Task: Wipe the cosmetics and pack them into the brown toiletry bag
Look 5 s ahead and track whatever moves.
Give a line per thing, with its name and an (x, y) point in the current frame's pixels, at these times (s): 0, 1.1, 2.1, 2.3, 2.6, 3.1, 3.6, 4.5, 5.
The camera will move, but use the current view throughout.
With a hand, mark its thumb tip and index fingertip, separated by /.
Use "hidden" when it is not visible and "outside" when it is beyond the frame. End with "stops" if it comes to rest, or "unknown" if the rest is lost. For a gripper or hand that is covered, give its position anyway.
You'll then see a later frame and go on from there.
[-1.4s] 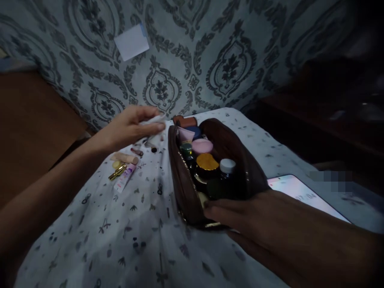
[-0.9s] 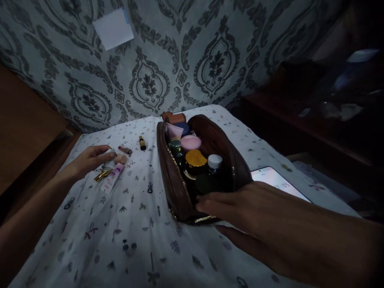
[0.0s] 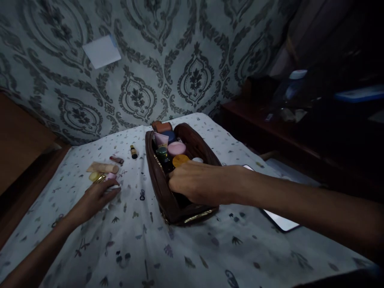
white wipe: hidden hidden hidden hidden hidden hidden hidden (97, 183) (104, 217)
shiny gold tube: (101, 178) (101, 178) (101, 178) (101, 178) (101, 178) (101, 178) (101, 178) (100, 176) (122, 208)
pink cream tube: (110, 178) (110, 178) (110, 178) (110, 178) (110, 178) (109, 184) (118, 217) (111, 221) (102, 235)
left hand: (120, 188)/(119, 188) (100, 206)/(102, 208) (102, 211)/(104, 210) (97, 205)/(100, 207) (86, 186)/(91, 186) (107, 192)/(104, 183) (109, 215)/(107, 194) (94, 190)/(94, 187) (105, 220)/(111, 218)

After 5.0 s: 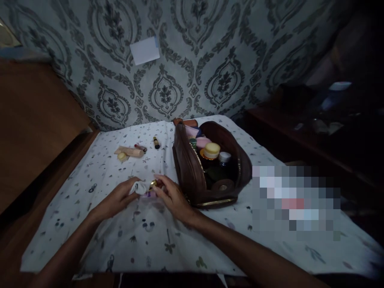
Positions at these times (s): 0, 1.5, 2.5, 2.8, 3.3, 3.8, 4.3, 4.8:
white wipe: (139, 188) (139, 179) hidden hidden (142, 180) (137, 183) (145, 187) (141, 190)
shiny gold tube: (152, 185) (151, 195) (161, 187) (160, 188) (148, 187) (149, 190) (154, 185) (153, 183)
left hand: (141, 190)/(143, 191) (152, 176)/(145, 180) (161, 190)/(162, 183) (153, 180)/(154, 182) (144, 165)/(146, 180) (147, 176)/(150, 181) (155, 183)/(150, 185) unknown
right hand: (155, 188)/(152, 177) (153, 199)/(151, 190) (154, 190)/(158, 191) (155, 189)/(157, 190) (153, 191)/(153, 186) (154, 188)/(155, 183) (152, 193)/(152, 183) (155, 189)/(151, 182)

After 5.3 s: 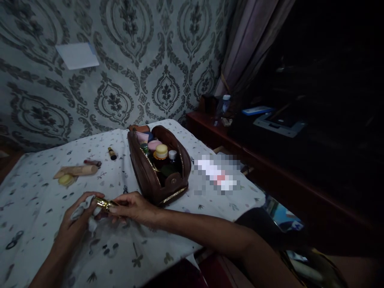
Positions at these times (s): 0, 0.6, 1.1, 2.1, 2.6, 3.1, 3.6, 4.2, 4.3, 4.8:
white wipe: (89, 216) (85, 212) (89, 207) (89, 206) (87, 206) (87, 205) (84, 206) stops
shiny gold tube: (106, 204) (107, 202) (113, 203) (114, 201) (108, 201) (110, 205) (111, 201) (110, 200) (106, 201) (108, 203)
left hand: (99, 198)/(101, 195) (92, 197)/(96, 195) (97, 194)/(95, 204) (98, 199)/(101, 198) (93, 196)/(98, 197) (93, 196)/(98, 197) (93, 196)/(97, 200) (93, 198)/(98, 196) stops
right hand: (108, 210)/(105, 213) (107, 214)/(106, 205) (110, 212)/(108, 203) (107, 210)/(108, 201) (111, 200)/(110, 189) (108, 198)/(106, 205) (108, 209)/(110, 199) (108, 204)/(110, 198) (110, 201)/(110, 201) (110, 198)/(113, 207)

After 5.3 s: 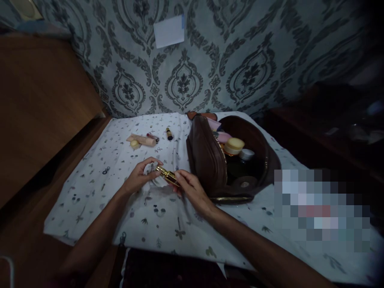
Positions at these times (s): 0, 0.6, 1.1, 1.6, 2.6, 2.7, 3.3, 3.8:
white wipe: (151, 171) (151, 171) (150, 171) (151, 171) (153, 173) (152, 173) (152, 179) (167, 191)
shiny gold tube: (168, 175) (169, 178) (169, 177) (170, 178) (167, 182) (166, 182) (159, 181) (169, 169)
left hand: (163, 171)/(162, 166) (163, 169)/(161, 172) (161, 169)/(160, 169) (162, 170)/(160, 169) (162, 166)/(156, 175) (159, 163)/(156, 176) (150, 160)/(161, 164) (172, 179)/(176, 169)
right hand: (173, 172)/(171, 181) (171, 175)/(168, 176) (168, 180)/(171, 180) (167, 181)/(168, 186) (165, 183)/(166, 189) (165, 187)/(164, 185) (165, 181)/(163, 187) (169, 176)/(166, 174)

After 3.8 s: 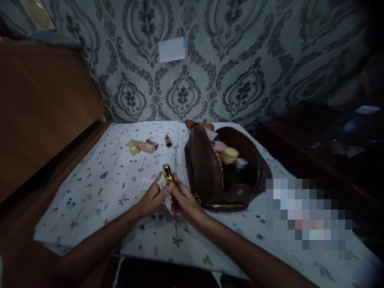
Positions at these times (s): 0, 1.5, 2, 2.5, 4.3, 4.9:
white wipe: (166, 196) (149, 181) (145, 180) (149, 180) (169, 141) (166, 147)
shiny gold tube: (168, 175) (249, 160) (216, 160) hidden (215, 172) (215, 172)
small black and gold bottle: (168, 142) (168, 142) (168, 142) (168, 142) (168, 142) (164, 158)
left hand: (171, 185)/(175, 175) (156, 168)/(151, 172) (149, 165)/(147, 169) (155, 167)/(151, 171) (173, 142)/(173, 140) (173, 143)/(173, 137)
right hand: (169, 182)/(165, 180) (268, 161)/(267, 157) (229, 164)/(225, 166) (227, 171)/(225, 172) (195, 218)/(200, 225) (173, 206)/(171, 207)

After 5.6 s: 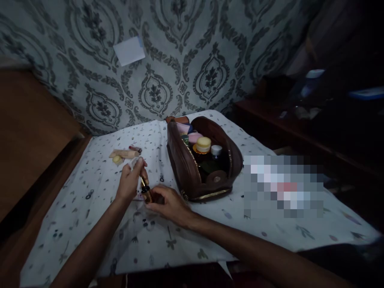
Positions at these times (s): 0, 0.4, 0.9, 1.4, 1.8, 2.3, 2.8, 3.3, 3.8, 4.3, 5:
white wipe: (136, 165) (135, 183) (133, 185) stops
small black and gold bottle: (146, 191) (152, 184) (150, 188) (150, 187) (150, 189) (150, 188) (149, 186) (149, 186) (148, 186) (148, 186) (149, 190)
left hand: (145, 157)/(146, 165) (143, 176)/(149, 170) (141, 178)/(146, 180) (138, 180)/(145, 175) (138, 177)/(139, 185) (138, 178)/(139, 181) (140, 182)/(144, 177) (140, 181)/(142, 178) (143, 185)/(145, 176) (142, 184)/(145, 176) (142, 184)/(144, 182)
right hand: (146, 206)/(147, 202) (153, 193)/(152, 196) (150, 193)/(150, 195) (148, 196)/(151, 193) (148, 198)/(151, 192) (147, 197)/(151, 192) (148, 196)/(151, 192) (147, 195)/(151, 193) (146, 195)/(151, 195) (147, 195)/(151, 195) (149, 193)/(151, 200)

